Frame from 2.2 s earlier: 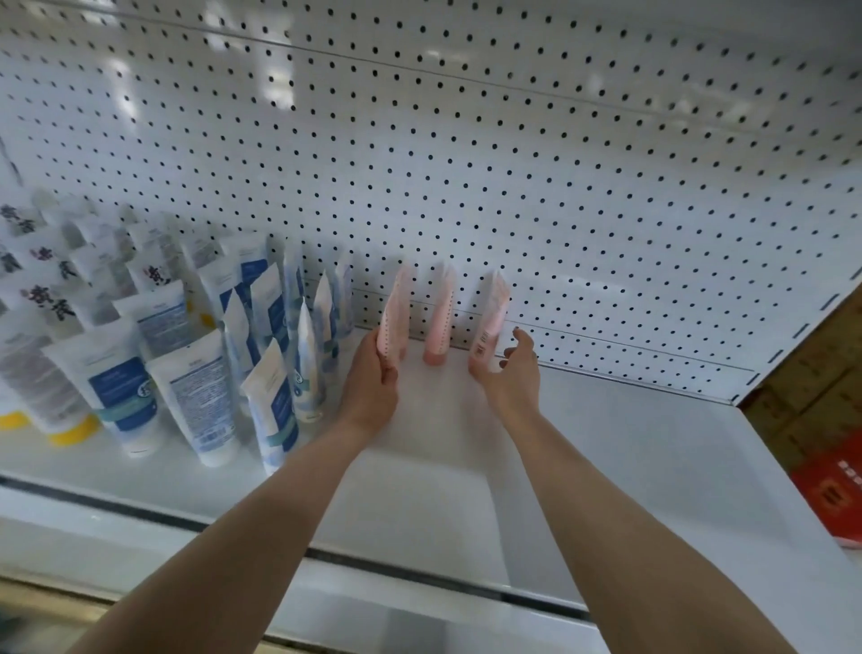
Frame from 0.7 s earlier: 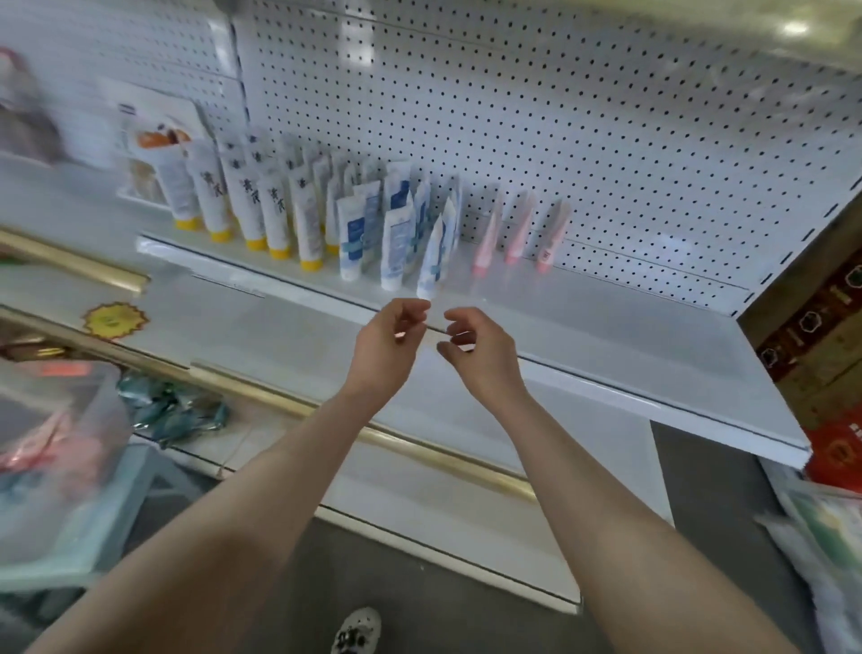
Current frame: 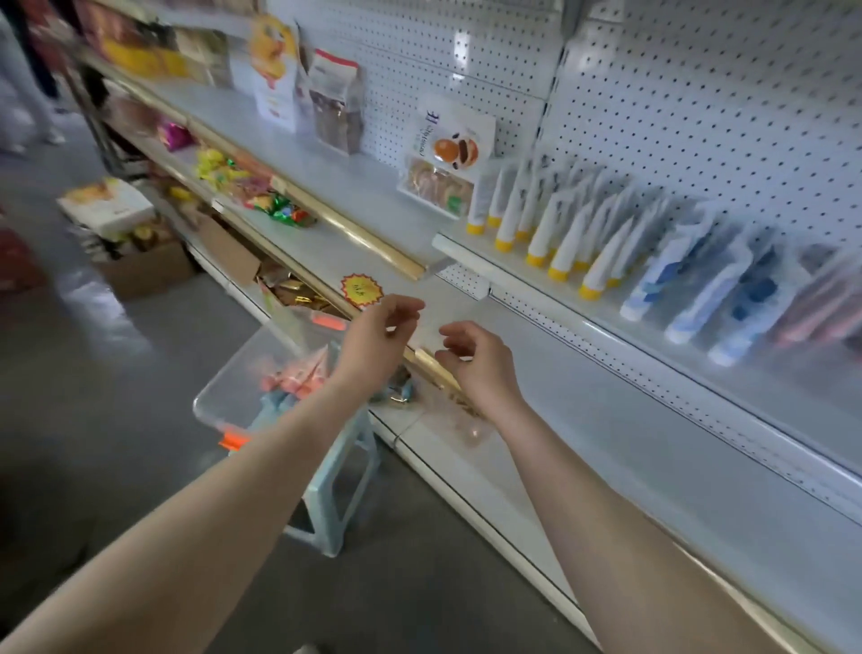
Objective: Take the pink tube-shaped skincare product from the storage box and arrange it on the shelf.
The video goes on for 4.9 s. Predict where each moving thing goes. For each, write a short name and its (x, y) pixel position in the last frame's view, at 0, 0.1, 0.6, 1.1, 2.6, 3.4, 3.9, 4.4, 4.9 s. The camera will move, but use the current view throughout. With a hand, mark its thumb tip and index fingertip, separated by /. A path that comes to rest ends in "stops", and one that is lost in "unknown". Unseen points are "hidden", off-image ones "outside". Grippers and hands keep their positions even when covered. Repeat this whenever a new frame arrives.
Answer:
pink skincare tube: hidden hidden hidden (290, 320) (291, 367) (296, 316) (348, 291) (490, 324) (669, 392)
pink skincare tube: hidden hidden hidden (304, 327) (317, 363) (326, 308) (380, 301) (525, 350) (730, 438)
left hand: (410, 321)/(424, 305) (367, 307)/(380, 292) (272, 294)/(284, 283) (279, 314)/(282, 305) (289, 372)/(292, 366) (292, 322)/(300, 317) (345, 298)/(352, 293) (481, 336)/(492, 329) (667, 410)/(676, 401)
right hand: (439, 354)/(438, 333) (400, 339)/(401, 319) (313, 309)/(314, 299) (311, 315)/(317, 307) (312, 363)/(317, 365) (314, 315)/(331, 308) (371, 308)/(389, 298) (512, 359)/(530, 348) (711, 446)/(732, 435)

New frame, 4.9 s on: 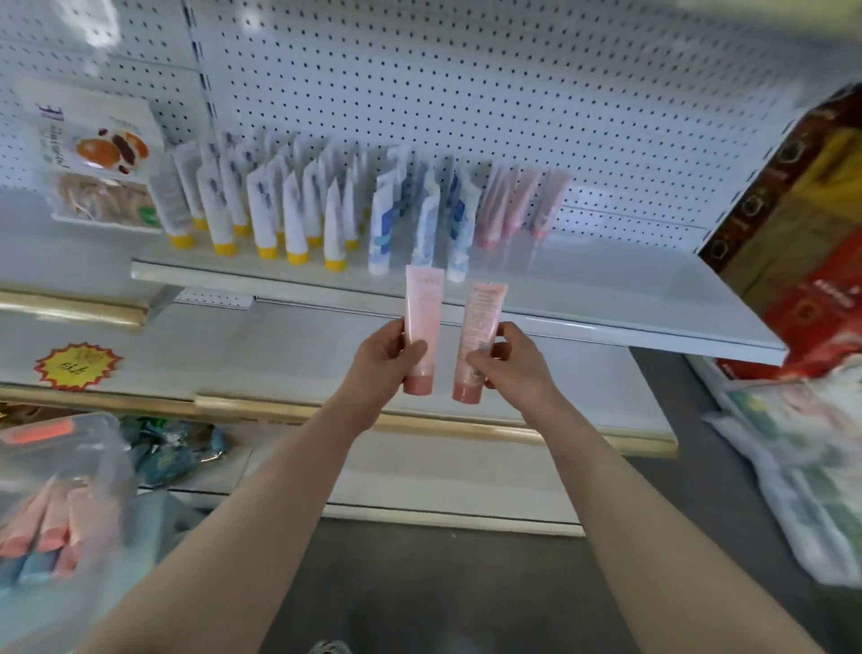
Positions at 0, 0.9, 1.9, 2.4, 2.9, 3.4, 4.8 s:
pink skincare tube: (422, 330) (527, 249) (533, 209) stops
pink skincare tube: (477, 342) (573, 263) (560, 211) stops
left hand: (425, 347)/(429, 335) (527, 264)/(526, 247) (535, 228)/(531, 222) (537, 233)/(529, 205) (540, 235)/(539, 214) (506, 269)/(514, 251) outside
right hand: (468, 356)/(478, 339) (564, 273)/(573, 263) (553, 222)/(563, 219) (555, 231)/(579, 214) (552, 244)/(570, 226) (523, 286)/(533, 269) outside

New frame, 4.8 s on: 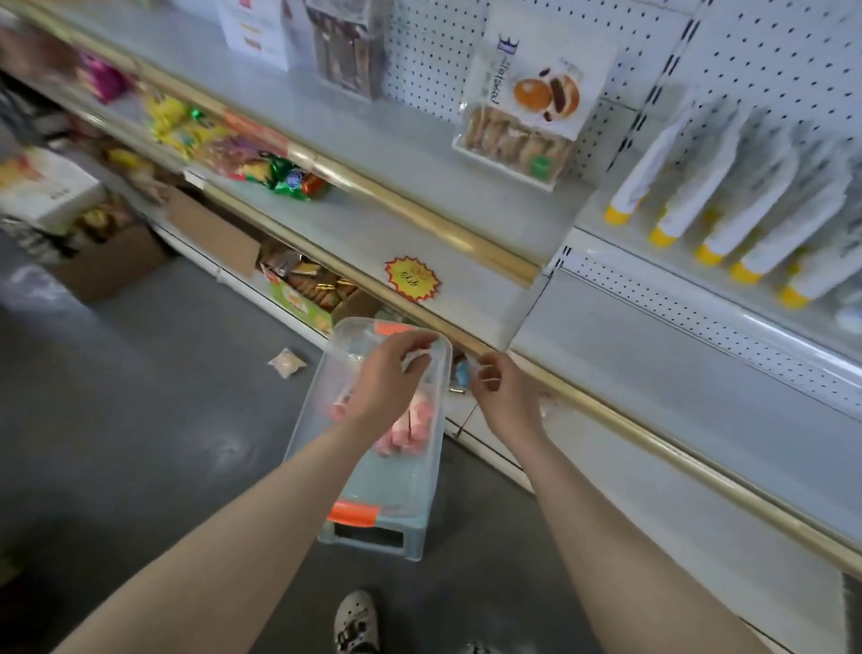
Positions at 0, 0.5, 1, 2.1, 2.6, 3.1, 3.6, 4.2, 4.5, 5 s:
pink skincare tube: hidden (350, 361) (356, 370) (365, 376) (388, 360) (478, 355) (722, 397) outside outside outside
pink skincare tube: hidden (410, 373) (409, 375) (402, 371) (438, 369) (538, 386) (800, 447) outside outside outside
left hand: (424, 358)/(438, 338) (354, 365)/(357, 349) (364, 392)/(358, 378) (369, 395)/(369, 395) (387, 379)/(387, 370) (477, 375)/(476, 352) (718, 423)/(723, 388) outside outside outside
right hand: (469, 376)/(473, 366) (410, 373)/(414, 362) (405, 375)/(410, 374) (406, 379)/(413, 381) (425, 381)/(439, 368) (523, 396)/(536, 387) (781, 464)/(786, 445) outside outside outside

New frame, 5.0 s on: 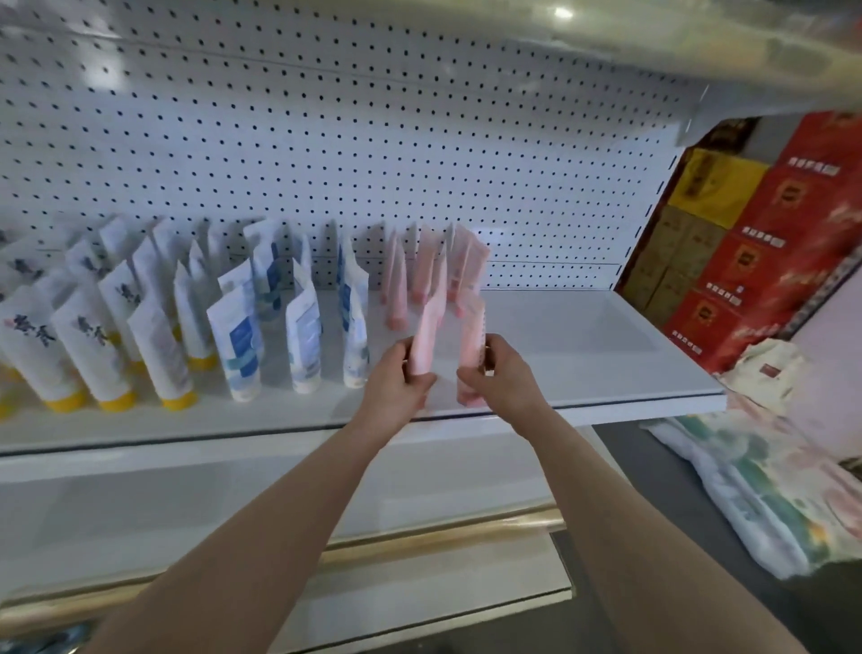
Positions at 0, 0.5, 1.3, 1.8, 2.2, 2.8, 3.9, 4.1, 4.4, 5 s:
pink skincare tube: (426, 340) (401, 297) (399, 297) (401, 305) stops
pink skincare tube: (471, 348) (453, 302) stops
left hand: (432, 373)/(419, 343) (415, 330)/(399, 308) (416, 336)/(392, 305) (430, 378)/(405, 331) (384, 421)/(384, 381) outside outside outside outside outside
right hand: (463, 371)/(472, 350) (453, 326)/(456, 306) (449, 325)/(461, 294) (446, 370)/(470, 334) (415, 438)/(439, 392) outside outside outside outside outside

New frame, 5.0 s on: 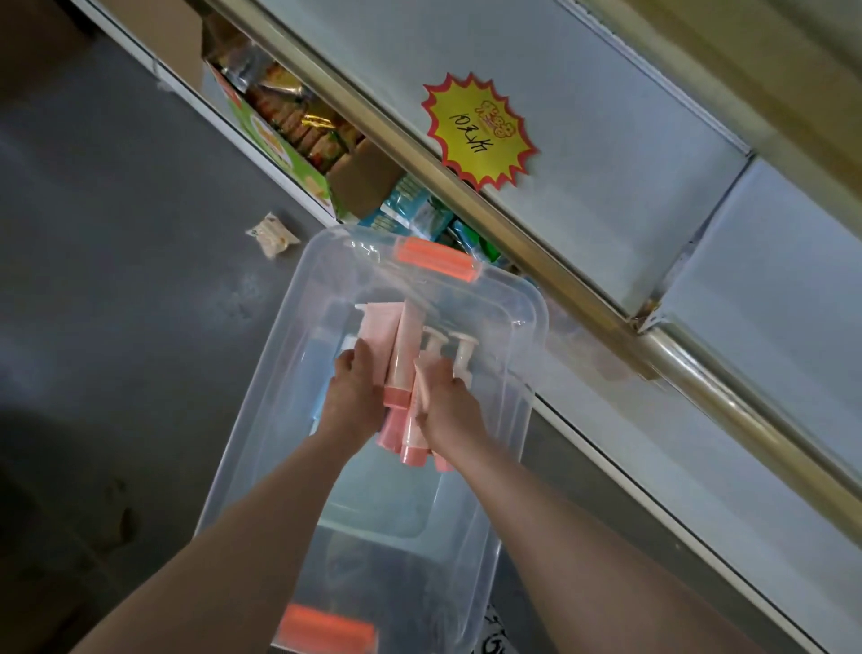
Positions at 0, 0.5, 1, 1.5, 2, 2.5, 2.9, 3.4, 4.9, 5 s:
pink skincare tube: (377, 344) (374, 363) (394, 360) (819, 536) hidden hidden hidden hidden hidden hidden
pink skincare tube: (431, 388) (418, 424) (474, 439) outside hidden hidden hidden hidden outside hidden
left hand: (374, 387)/(362, 345) (367, 387)/(376, 394) (373, 436)/(390, 420) unknown
right hand: (424, 390)/(432, 361) (408, 412)/(401, 413) (456, 478)/(472, 436) unknown

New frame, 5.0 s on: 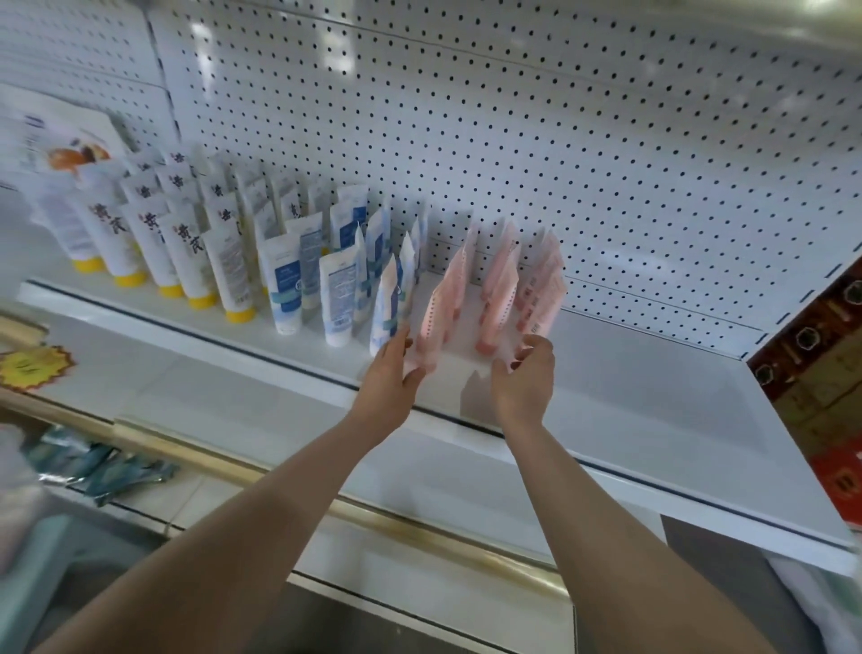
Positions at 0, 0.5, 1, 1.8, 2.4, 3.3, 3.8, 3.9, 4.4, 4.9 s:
left hand: (420, 367)/(403, 324) (325, 373)/(336, 351) outside/(18, 375) outside outside outside outside outside outside outside
right hand: (500, 361)/(523, 341) (392, 379)/(398, 361) (69, 398)/(65, 380) outside outside outside outside outside outside outside

